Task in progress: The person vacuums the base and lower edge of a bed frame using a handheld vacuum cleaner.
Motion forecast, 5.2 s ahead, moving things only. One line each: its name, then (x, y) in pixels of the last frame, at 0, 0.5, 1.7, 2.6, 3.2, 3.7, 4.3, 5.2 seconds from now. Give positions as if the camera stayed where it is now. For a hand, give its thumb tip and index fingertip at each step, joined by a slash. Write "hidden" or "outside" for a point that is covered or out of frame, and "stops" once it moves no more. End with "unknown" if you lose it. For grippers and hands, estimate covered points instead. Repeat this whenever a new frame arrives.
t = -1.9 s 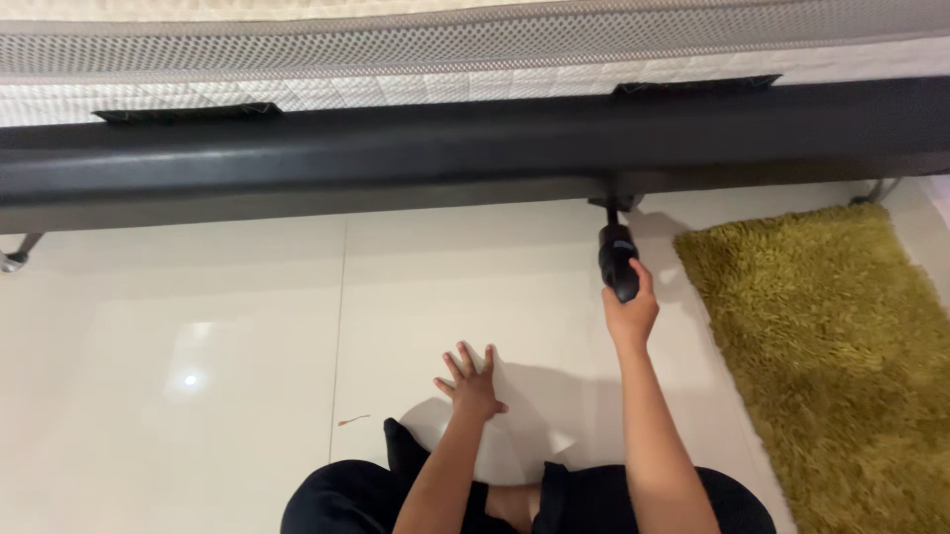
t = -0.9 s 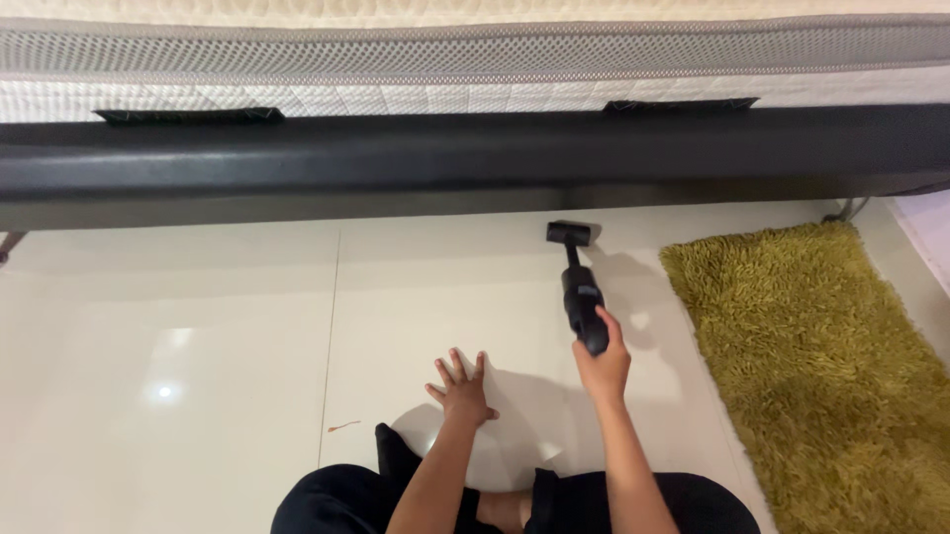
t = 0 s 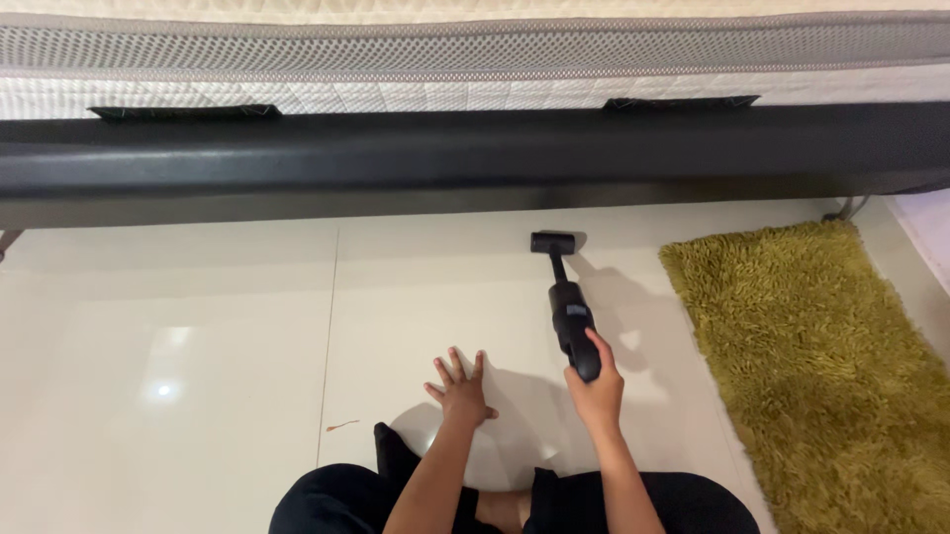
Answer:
black handheld vacuum cleaner: (568, 307) (553, 247) (527, 325) (490, 365) (476, 386) (445, 336) (377, 306) (387, 328)
left hand: (496, 420)/(479, 352) (493, 419)/(478, 350) (495, 420)/(479, 351) (431, 371)/(402, 347) (407, 356)/(384, 343) (389, 342)/(365, 328) (364, 326)/(341, 317) (379, 325)/(360, 315)
right hand: (572, 365)/(590, 329) (552, 296)/(570, 264) (532, 393)/(547, 350) (503, 433)/(511, 387) (492, 451)/(498, 402) (466, 393)/(470, 349) (402, 359)/(401, 315) (417, 386)/(415, 338)

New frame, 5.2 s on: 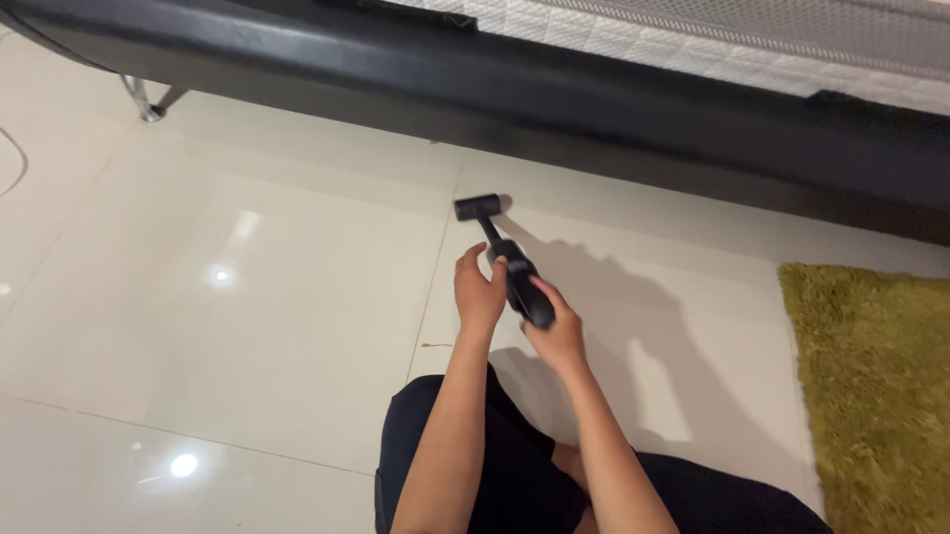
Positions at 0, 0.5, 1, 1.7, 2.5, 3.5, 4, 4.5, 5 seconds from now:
black handheld vacuum cleaner: (509, 263) (555, 267) (596, 329) (629, 309) (708, 357) (782, 329) (805, 365) (828, 283) (845, 261)
left hand: (501, 258)/(483, 245) (534, 284)/(519, 265) (542, 293)/(529, 272) (548, 309)/(539, 286) (557, 336)/(548, 311) (530, 343)/(519, 322) (541, 358)/(536, 323) (623, 434)/(617, 368) (624, 434)/(620, 368)
right hand: (524, 324)/(534, 279) (557, 324)/(575, 286) (597, 390)/(617, 351) (631, 358)/(654, 329) (712, 403)/(738, 385) (778, 357)/(810, 344) (797, 405)/(826, 390) (809, 316)/(840, 299) (821, 296)/(857, 278)

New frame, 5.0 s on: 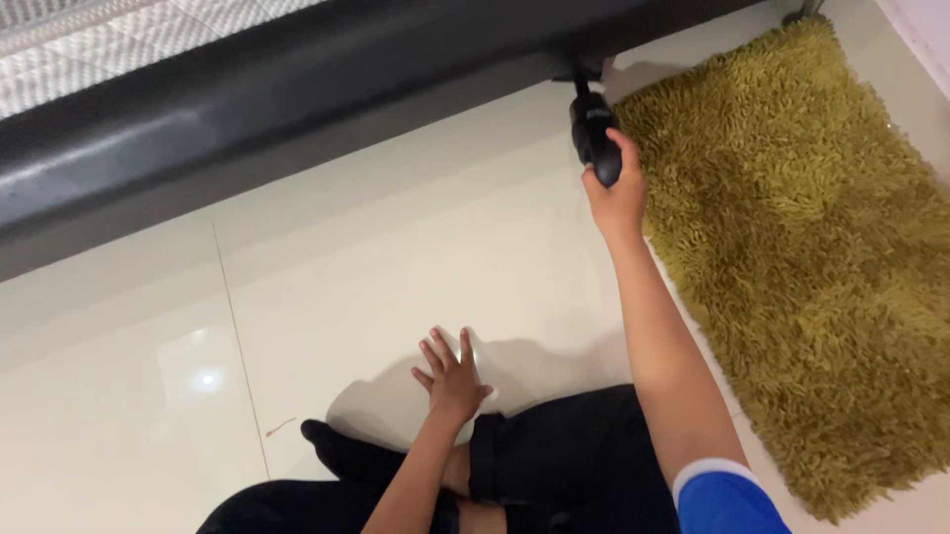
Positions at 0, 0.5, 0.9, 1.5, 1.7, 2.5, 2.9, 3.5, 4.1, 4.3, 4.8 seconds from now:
black handheld vacuum cleaner: (591, 119) (627, 134) (714, 80) (718, 82) (754, 58) (674, 113) (723, 55) (576, 141) (503, 266) (504, 248) (501, 253)
left hand: (491, 391)/(461, 331) (491, 389)/(460, 330) (490, 389)/(460, 329) (485, 389)/(455, 329) (483, 389)/(454, 329) (481, 391)/(452, 331) (482, 391)/(453, 331) (492, 391)/(461, 330) (475, 363)/(453, 343) (481, 330)/(488, 324) (513, 321)/(511, 318)
right hand: (589, 167)/(609, 131) (636, 184)/(658, 148) (707, 121)/(740, 92) (715, 130)/(743, 97) (744, 103)/(772, 69) (644, 175)/(676, 141) (692, 101)/(731, 66) (536, 204)/(571, 169) (485, 331)/(508, 286) (483, 320)/(511, 272) (564, 311)/(553, 276)

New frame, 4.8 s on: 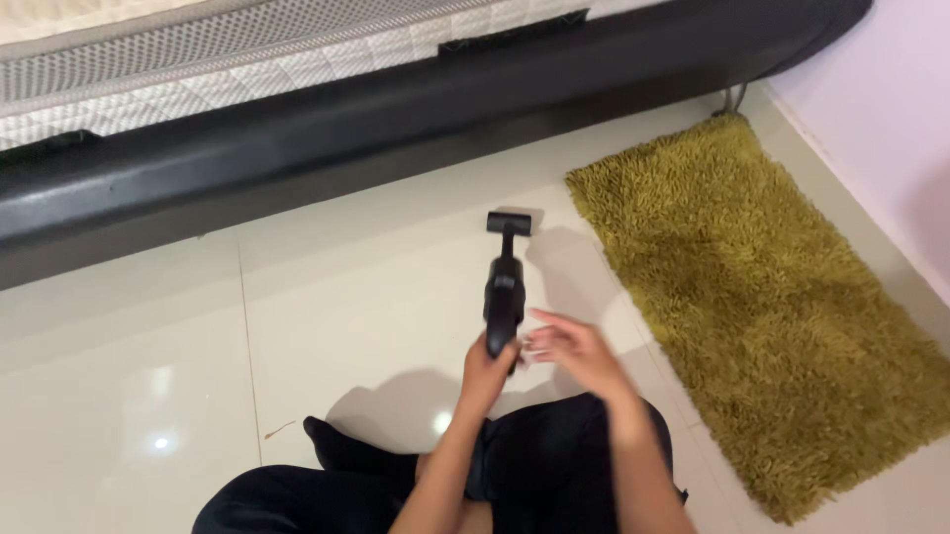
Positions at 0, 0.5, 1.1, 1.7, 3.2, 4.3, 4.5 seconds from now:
black handheld vacuum cleaner: (505, 285) (555, 265) (574, 313) (529, 336) (397, 312) (431, 223) (387, 239)
left hand: (515, 343)/(512, 343) (563, 309)/(556, 323) (571, 362)/(572, 391) (535, 390)/(532, 411) (341, 305)/(338, 300) (324, 293)/(318, 286) (325, 294)/(319, 287)
right hand: (558, 337)/(548, 307) (676, 377)/(708, 362) (673, 368)/(702, 364) (573, 324)/(582, 307) (421, 363)/(417, 322) (435, 267)/(442, 234) (388, 282)/(394, 248)

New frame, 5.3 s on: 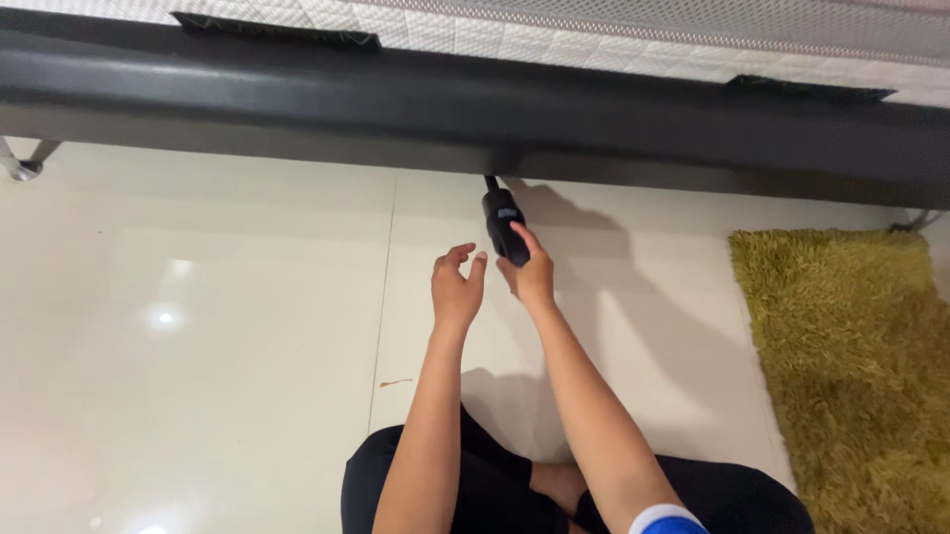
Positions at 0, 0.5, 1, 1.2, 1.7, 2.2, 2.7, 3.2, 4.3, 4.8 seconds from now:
black handheld vacuum cleaner: (502, 212) (574, 258) (618, 262) (635, 269) (670, 258) (686, 236) (637, 359) (675, 226) (647, 234) (617, 231)
left hand: (481, 253)/(470, 245) (490, 266)/(479, 258) (503, 287)/(488, 273) (507, 291)/(492, 277) (507, 302)/(492, 285) (504, 306)/(488, 288) (510, 312)/(494, 289) (502, 328)/(486, 310) (509, 329)/(494, 313) (509, 326)/(495, 309)
right hand: (501, 263)/(514, 226) (582, 308)/(596, 271) (604, 316)/(631, 285) (622, 322)/(650, 291) (651, 308)/(682, 278) (672, 275)/(698, 247) (636, 442)/(662, 396) (650, 327)/(688, 274) (633, 332)/(665, 269) (608, 331)/(638, 269)

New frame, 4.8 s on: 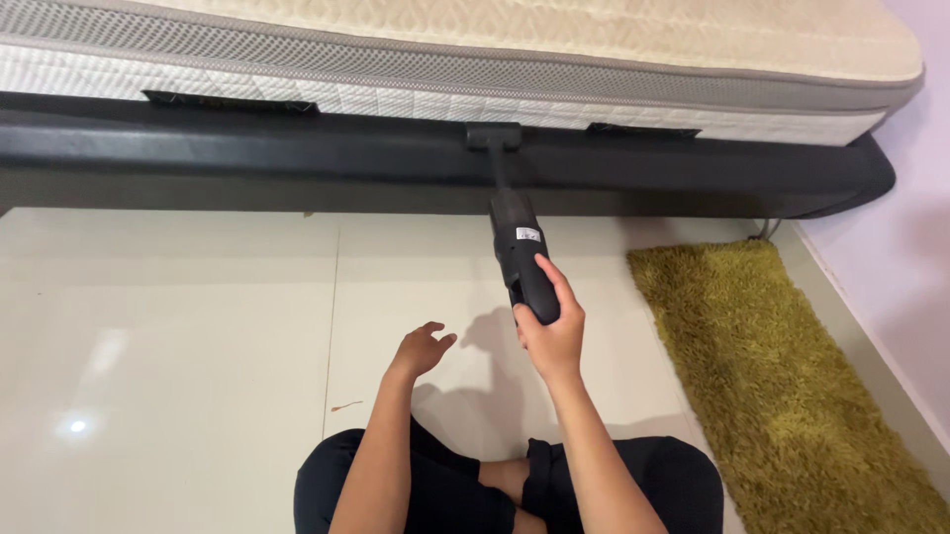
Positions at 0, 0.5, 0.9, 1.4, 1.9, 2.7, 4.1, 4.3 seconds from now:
black handheld vacuum cleaner: (515, 227) (497, 218) (466, 217) (428, 226) (386, 215) (337, 205) (253, 202) (219, 186)
left hand: (454, 338)/(440, 327) (454, 337)/(441, 327) (454, 336)/(441, 326) (451, 332)/(440, 321) (456, 325)/(452, 308) (444, 309)/(437, 288) (438, 301)/(422, 290) (434, 295)/(427, 301)
right hand: (521, 306)/(535, 254) (502, 298)/(514, 246) (474, 301)/(484, 250) (442, 311)/(448, 257) (411, 305)/(409, 250) (374, 297)/(365, 242) (310, 284)/(284, 225) (286, 271)/(260, 212)

